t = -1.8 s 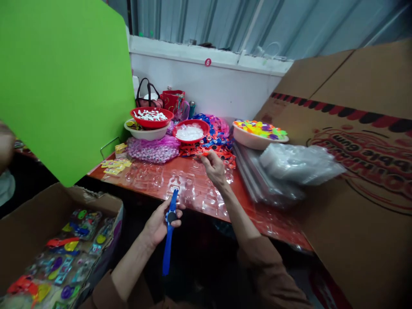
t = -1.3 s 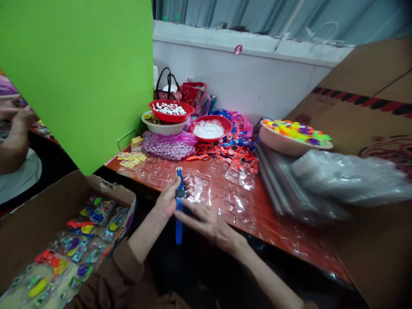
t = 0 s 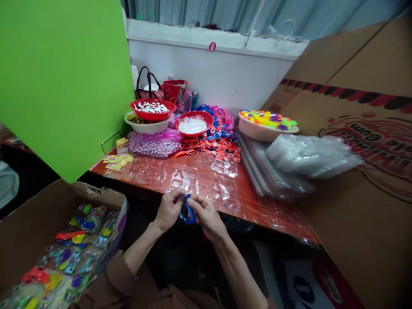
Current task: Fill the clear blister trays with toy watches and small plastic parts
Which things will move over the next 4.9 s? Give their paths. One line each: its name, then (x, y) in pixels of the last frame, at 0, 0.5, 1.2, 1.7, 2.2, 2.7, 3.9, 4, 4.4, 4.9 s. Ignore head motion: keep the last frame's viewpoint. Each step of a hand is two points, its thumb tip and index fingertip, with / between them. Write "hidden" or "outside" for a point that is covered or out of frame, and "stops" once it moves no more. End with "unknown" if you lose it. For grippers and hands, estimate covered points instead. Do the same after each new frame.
blue toy watch with dark face: (187, 210) (192, 209) (202, 206) (191, 176) (188, 154) stops
orange toy watch: hidden hidden hidden hidden hidden (240, 119) (208, 214) (208, 214) (211, 210) (206, 184)
left hand: (187, 195)/(190, 198) (192, 196)/(191, 194) (202, 203)/(204, 200) (189, 160)/(188, 160) (186, 149)/(184, 142) (205, 154)/(205, 156) (206, 199)/(214, 198) (207, 199)/(215, 199) (211, 204)/(215, 199) (205, 177)/(203, 173)
right hand: (187, 198)/(190, 205) (192, 196)/(192, 203) (203, 190)/(201, 191) (200, 194)/(191, 190) (204, 145)/(203, 145) (245, 114)/(245, 115) (213, 203)/(210, 189) (213, 202)/(211, 188) (216, 197)/(213, 195) (211, 209)/(204, 212)

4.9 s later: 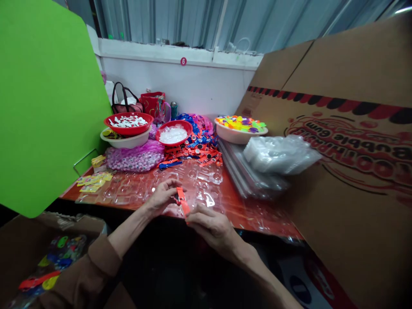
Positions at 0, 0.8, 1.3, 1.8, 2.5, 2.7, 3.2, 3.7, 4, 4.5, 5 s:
orange toy watch: (182, 200) (173, 158) (169, 157) (169, 157) hidden hidden hidden hidden hidden hidden hidden
blue toy watch with dark face: hidden hidden hidden (208, 136) (198, 198) (191, 206) (186, 225) (190, 227) (191, 223) (193, 219) (193, 194)
left hand: (183, 191)/(181, 186) (171, 157)/(176, 154) (187, 167)/(193, 166) (198, 168)/(201, 167) (192, 184)/(192, 180) (187, 186)/(186, 187) (188, 196)/(186, 190) (189, 207)/(190, 203) (190, 209)/(192, 205) (188, 216)/(198, 212) (191, 195)/(191, 188)
right hand: (188, 227)/(181, 232) (200, 143)/(196, 143) (200, 146)/(195, 144) (213, 127)/(215, 132) (202, 179)/(195, 176) (212, 208)/(203, 198) (189, 237)/(187, 238) (193, 222)/(194, 228) (193, 216)/(194, 220) (194, 211)/(191, 202) (195, 194)/(196, 194)

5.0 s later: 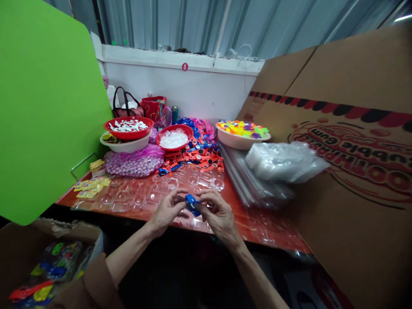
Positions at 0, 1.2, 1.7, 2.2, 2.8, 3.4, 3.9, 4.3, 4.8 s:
blue toy watch with dark face: (192, 204) (172, 162) (163, 172) (163, 172) (163, 172) (163, 172) (163, 172) hidden hidden
orange toy watch: hidden (206, 163) (196, 160) (197, 200) (216, 226) (205, 228) (202, 219) (177, 174) (167, 164)
left hand: (190, 205)/(191, 197) (171, 167)/(173, 160) (182, 160)/(185, 166) (190, 180)/(190, 179) (205, 203)/(202, 203) (206, 215)/(211, 213) (203, 210)/(205, 209) (172, 172)/(175, 165) (171, 164)/(166, 157)
right hand: (195, 205)/(195, 204) (204, 156)/(203, 156) (196, 162)/(195, 165) (219, 207)/(223, 197) (241, 221)/(245, 206) (205, 218)/(206, 201) (209, 217)/(206, 216) (201, 186)/(197, 184) (196, 150)/(192, 149)

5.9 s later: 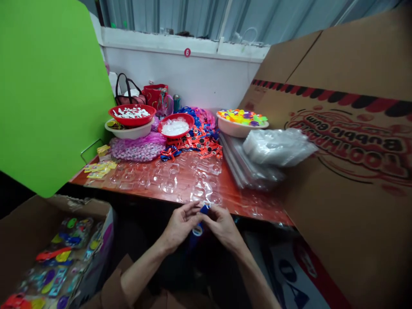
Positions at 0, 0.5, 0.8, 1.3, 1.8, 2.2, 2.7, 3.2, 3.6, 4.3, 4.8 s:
blue toy watch with white face: (198, 228) (178, 239) (171, 229) (166, 225) (174, 230) (177, 231) (171, 225) (177, 221) (176, 232) stops
left hand: (205, 216)/(203, 201) (181, 224)/(180, 218) (170, 214)/(168, 210) (169, 204)/(167, 203) (176, 210)/(176, 207) (178, 214)/(180, 212) (171, 205)/(169, 203) (172, 206)/(170, 206) (175, 214)/(177, 216) (172, 214)/(172, 214) (176, 220)/(174, 217)
right hand: (197, 212)/(197, 211) (191, 230)/(194, 217) (180, 249)/(175, 238) (170, 244)/(166, 242) (175, 221)/(175, 228) (178, 217)/(180, 227) (175, 252)/(172, 252) (188, 226)/(184, 215) (186, 237)/(181, 229) (175, 231)/(171, 231) (175, 223)/(177, 235)

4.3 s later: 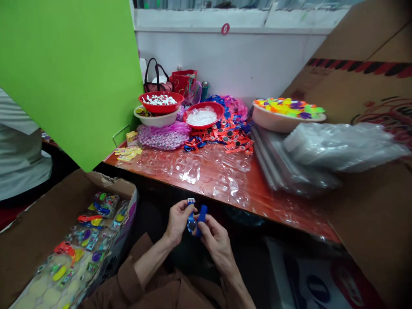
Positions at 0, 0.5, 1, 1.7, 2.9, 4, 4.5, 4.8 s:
blue toy watch with white face: (194, 223) (197, 224) (200, 227) (201, 229) (187, 169) (195, 141) (191, 146) (191, 146)
orange toy watch with black face: hidden hidden hidden hidden hidden (237, 125) (234, 181) (232, 201)
left hand: (196, 204)/(194, 204) (200, 210)/(197, 207) (201, 216)/(206, 217) (196, 220)/(201, 226) (188, 156)/(185, 160) (196, 135)/(194, 135) (231, 159)/(226, 155) (234, 175)/(230, 171)
right hand: (198, 220)/(194, 220) (200, 213)/(199, 225) (203, 214)/(200, 209) (206, 219)/(205, 217) (213, 187)/(207, 181) (236, 130)/(237, 133) (233, 189)/(234, 188) (230, 211)/(227, 200)

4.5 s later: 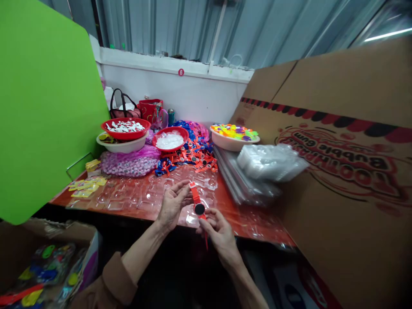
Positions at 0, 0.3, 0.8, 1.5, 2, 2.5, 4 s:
orange toy watch with black face: (200, 209) (200, 229) (190, 237) (191, 230) (187, 231) (187, 226) (167, 210)
left hand: (192, 187)/(190, 181) (198, 203)/(195, 197) (187, 209)/(185, 208) (187, 214)/(184, 213) (183, 214)/(182, 214) (188, 225)/(192, 226) (170, 196)/(168, 185)
right hand: (199, 218)/(202, 214) (199, 244)/(197, 229) (194, 252)/(186, 252) (199, 227)/(192, 241) (195, 224)/(192, 245) (193, 221)/(190, 221) (169, 203)/(169, 191)

